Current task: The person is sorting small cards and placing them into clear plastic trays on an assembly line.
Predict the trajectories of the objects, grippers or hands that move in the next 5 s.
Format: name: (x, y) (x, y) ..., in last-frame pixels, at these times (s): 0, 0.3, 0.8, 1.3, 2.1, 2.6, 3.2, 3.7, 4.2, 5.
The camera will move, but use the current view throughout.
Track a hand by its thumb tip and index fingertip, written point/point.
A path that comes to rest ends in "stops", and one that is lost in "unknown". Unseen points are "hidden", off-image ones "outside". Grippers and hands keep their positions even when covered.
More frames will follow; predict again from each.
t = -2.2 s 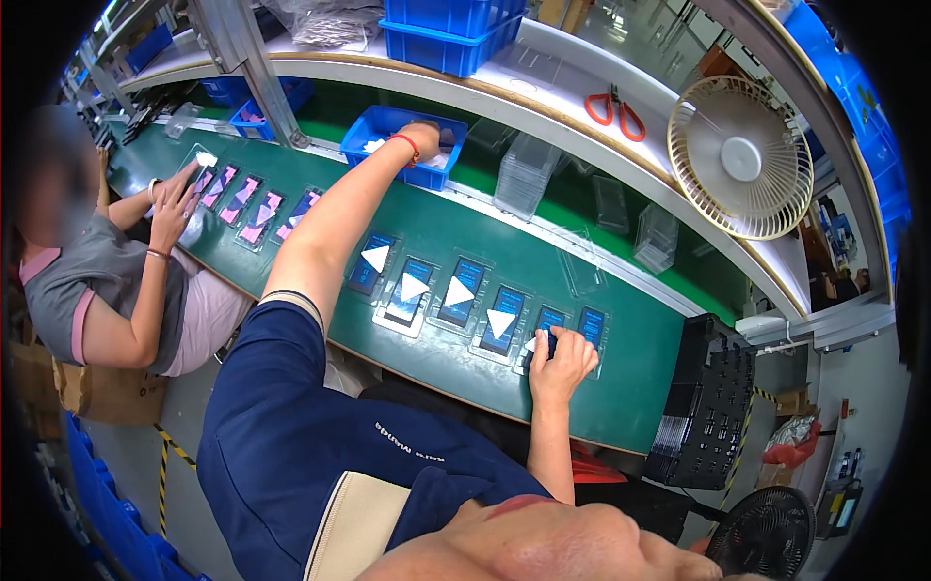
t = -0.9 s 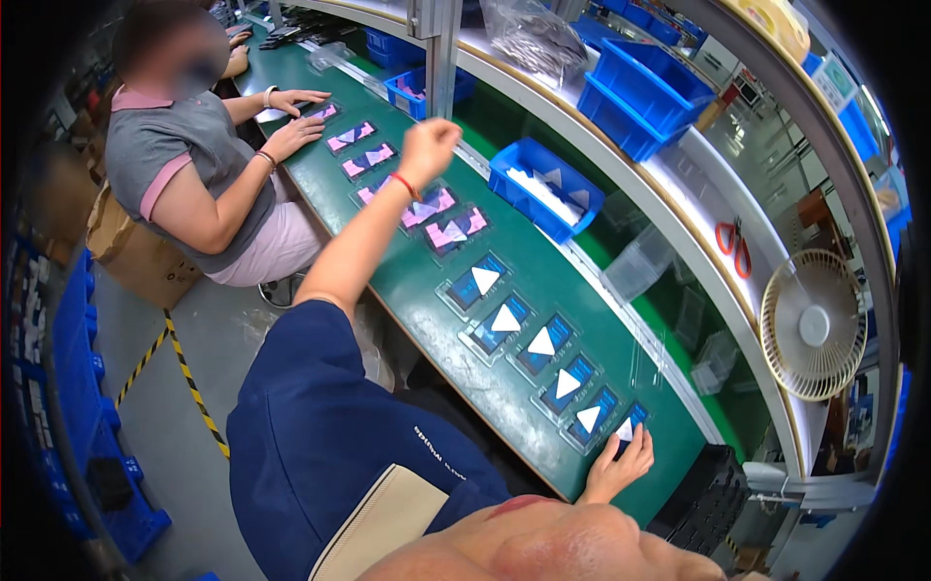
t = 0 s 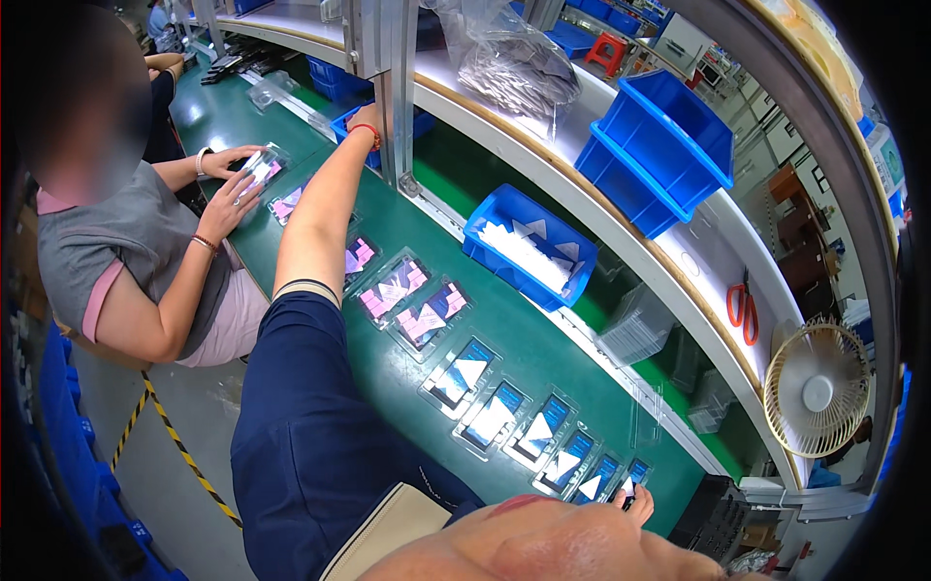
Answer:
stack of pink and purple cards: hidden hidden hidden (354, 107) (451, 382) (388, 355) (430, 379) (485, 405) (518, 433) (542, 446)
left hand: (392, 118)/(386, 118) (402, 111)/(395, 112) (409, 118)/(403, 119) (350, 111)/(353, 114) (454, 387)/(474, 374) (396, 362)/(403, 354) (431, 382)/(444, 381) (489, 413)/(499, 407) (523, 448)/(532, 440) (543, 465)/(551, 451)
right hand: (624, 492)/(639, 488) (626, 498)/(640, 494) (626, 503)/(641, 497) (637, 495)/(651, 492) (469, 356)/(476, 345) (475, 347)/(495, 327) (504, 385)/(525, 363) (540, 405)/(562, 386) (537, 436)/(556, 427) (600, 462)/(618, 460)

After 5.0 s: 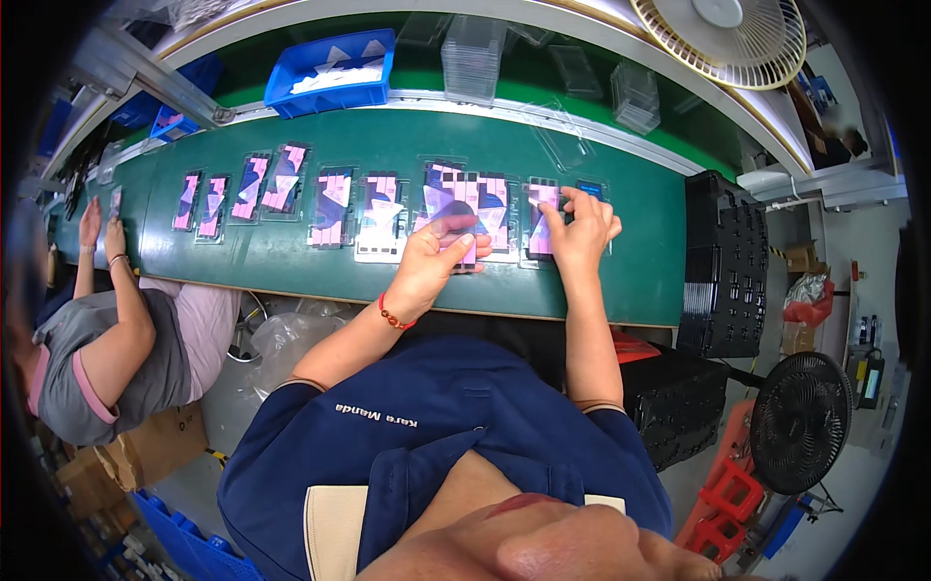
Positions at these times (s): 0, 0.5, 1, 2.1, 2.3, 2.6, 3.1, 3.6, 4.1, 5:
clear tray with blue card: (332, 208) (332, 208) (331, 206) (298, 187) (290, 184) (267, 183) (178, 193) stops
clear tray with blue card: (381, 216) (381, 216) (380, 208) (342, 197) (331, 194) (304, 190) (200, 199) stops
clear tray with blue card: (441, 192) (441, 192) (441, 192) (441, 192) (441, 192) (365, 185) (269, 187) (217, 196) stops
clear tray with blue card: (493, 215) (493, 215) (493, 215) (493, 215) (493, 215) (412, 199) (305, 196) (244, 197) stops
clear tray with blue card: (543, 222) (543, 222) (543, 222) (497, 212) (490, 211) (466, 203) (355, 198) (285, 188) (273, 189) (273, 189)
clear tray with blue card: (589, 200) (587, 207) (585, 214) (540, 202) (533, 200) (510, 192) (400, 182) (323, 176) (314, 176) (314, 176)
stack of pink and purple cards: (458, 221) (578, 208) hidden hidden hidden hidden hidden hidden hidden hidden
black plastic packing tray: (739, 269) (739, 269) (739, 269) (739, 269) (739, 269) (739, 269) (739, 269) (739, 269) (735, 267) (680, 413)
left hand: (470, 237)/(474, 221) (493, 262)/(486, 231) (422, 247)/(385, 204) (338, 197)/(299, 181) (346, 206)/(309, 191) (345, 208)/(309, 197) (330, 223)/(299, 216) (312, 229)/(284, 218) (409, 186)/(401, 160) (490, 197)/(494, 187)
right hand: (542, 207)/(562, 196) (581, 204)/(588, 200) (547, 284)/(569, 210) unknown

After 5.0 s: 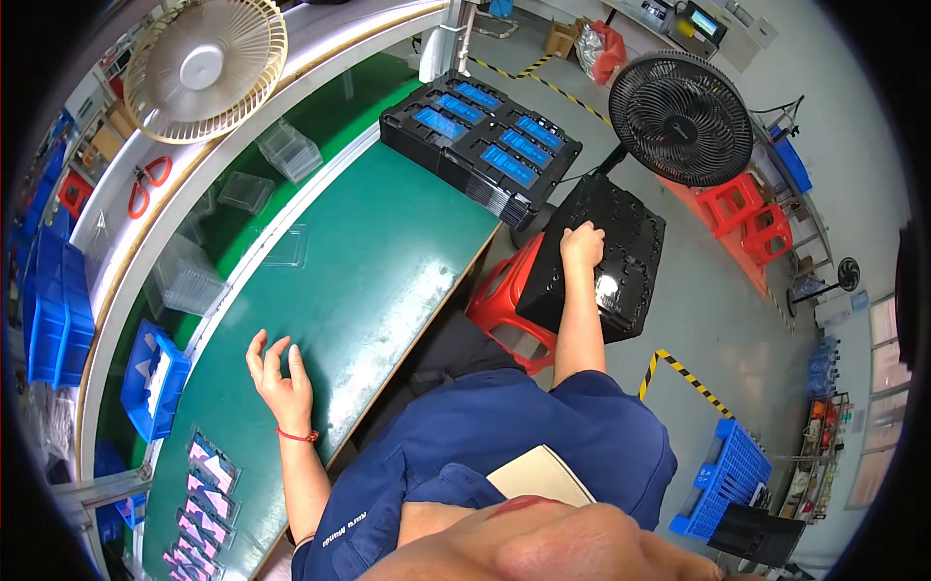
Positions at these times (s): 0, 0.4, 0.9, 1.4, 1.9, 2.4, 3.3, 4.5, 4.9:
black plastic packing tray: (604, 259) (603, 257) (580, 263) stops
empty clear plastic tray: hidden hidden hidden hidden (280, 272) (346, 249) (370, 246) stops
empty clear plastic tray: hidden hidden hidden hidden hidden (317, 306) (325, 308) (294, 367) (294, 367)
empty clear plastic tray: hidden hidden hidden hidden hidden hidden hidden (263, 297) (319, 293)
empty clear plastic tray: (285, 247) (285, 247) (285, 247) (285, 247) (285, 247) (285, 247) (285, 247) (279, 241) (242, 258)
left hand: (290, 350)/(283, 341) (286, 349)/(280, 340) (319, 320)/(315, 314) (314, 307)/(313, 305) (313, 293)/(315, 294) (318, 304)/(323, 312) (326, 312)/(331, 317) (311, 255)/(294, 250) (271, 277)/(259, 277)
right hand: (570, 231)/(589, 230) (562, 240)/(579, 236) (448, 148)/(466, 131) (286, 170)/(296, 127) (330, 291)/(317, 249) (376, 258)/(388, 242) (342, 329)/(334, 278) (351, 294)/(365, 285) (375, 281)/(381, 265)

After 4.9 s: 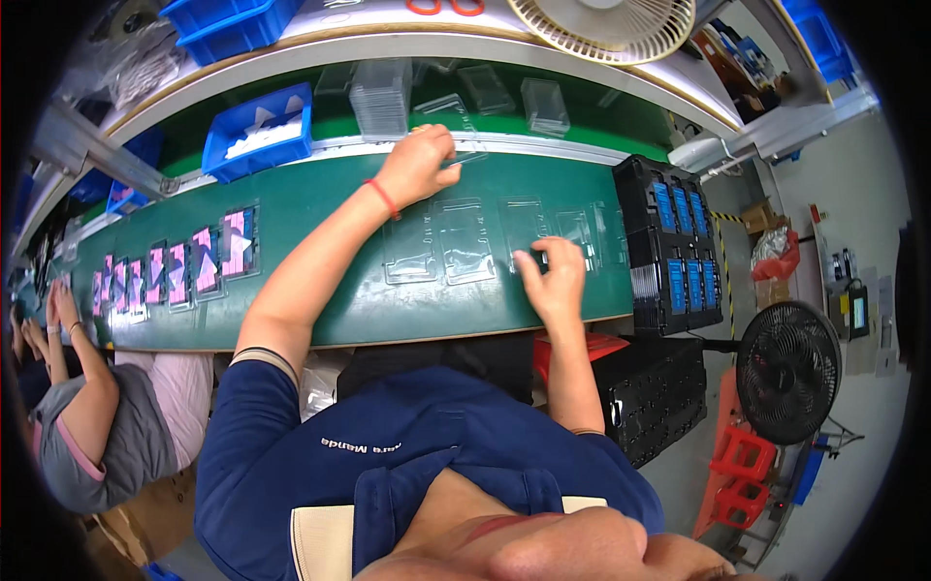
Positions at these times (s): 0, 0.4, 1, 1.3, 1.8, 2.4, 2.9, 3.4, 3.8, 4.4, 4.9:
empty clear plastic tray: (573, 237) (582, 237) (542, 230) (541, 235) (541, 235) hidden hidden hidden hidden hidden hidden
empty clear plastic tray: (607, 232) (612, 229) (582, 224) (578, 226) (578, 226) hidden hidden hidden hidden hidden hidden
empty clear plastic tray: (525, 234) (507, 225) stops
empty clear plastic tray: (448, 131) (344, 220) (348, 224) (344, 231) stops
left hand: (454, 168)/(444, 157) (340, 266)/(334, 255) (351, 273)/(334, 237) (348, 280)/(328, 242) (349, 277)/(330, 238) (354, 263)/(331, 236) (351, 260)/(331, 238) (347, 257)/(330, 240) stops
right hand: (521, 254)/(537, 249) (586, 247)/(611, 229) (548, 245)/(576, 225) (549, 251)/(576, 231) (557, 248)/(581, 232) (594, 248)/(620, 238) (581, 246)/(613, 243) stops

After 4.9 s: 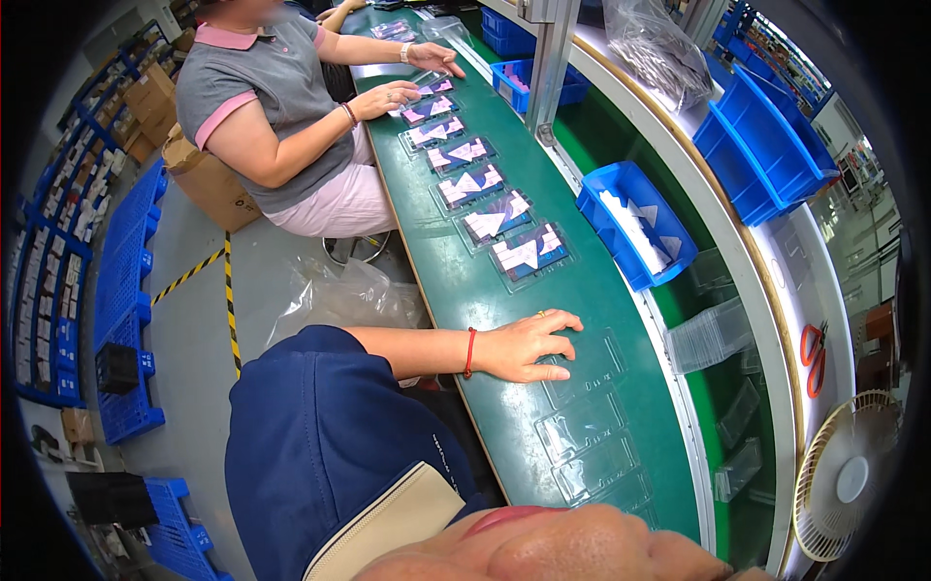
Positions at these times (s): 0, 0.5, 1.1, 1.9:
empty clear plastic tray: (582, 363) (582, 363) (582, 363) (554, 332)
left hand: (561, 377)/(567, 360) (562, 376)/(569, 356) (562, 374)/(579, 347) (553, 351)/(573, 327)

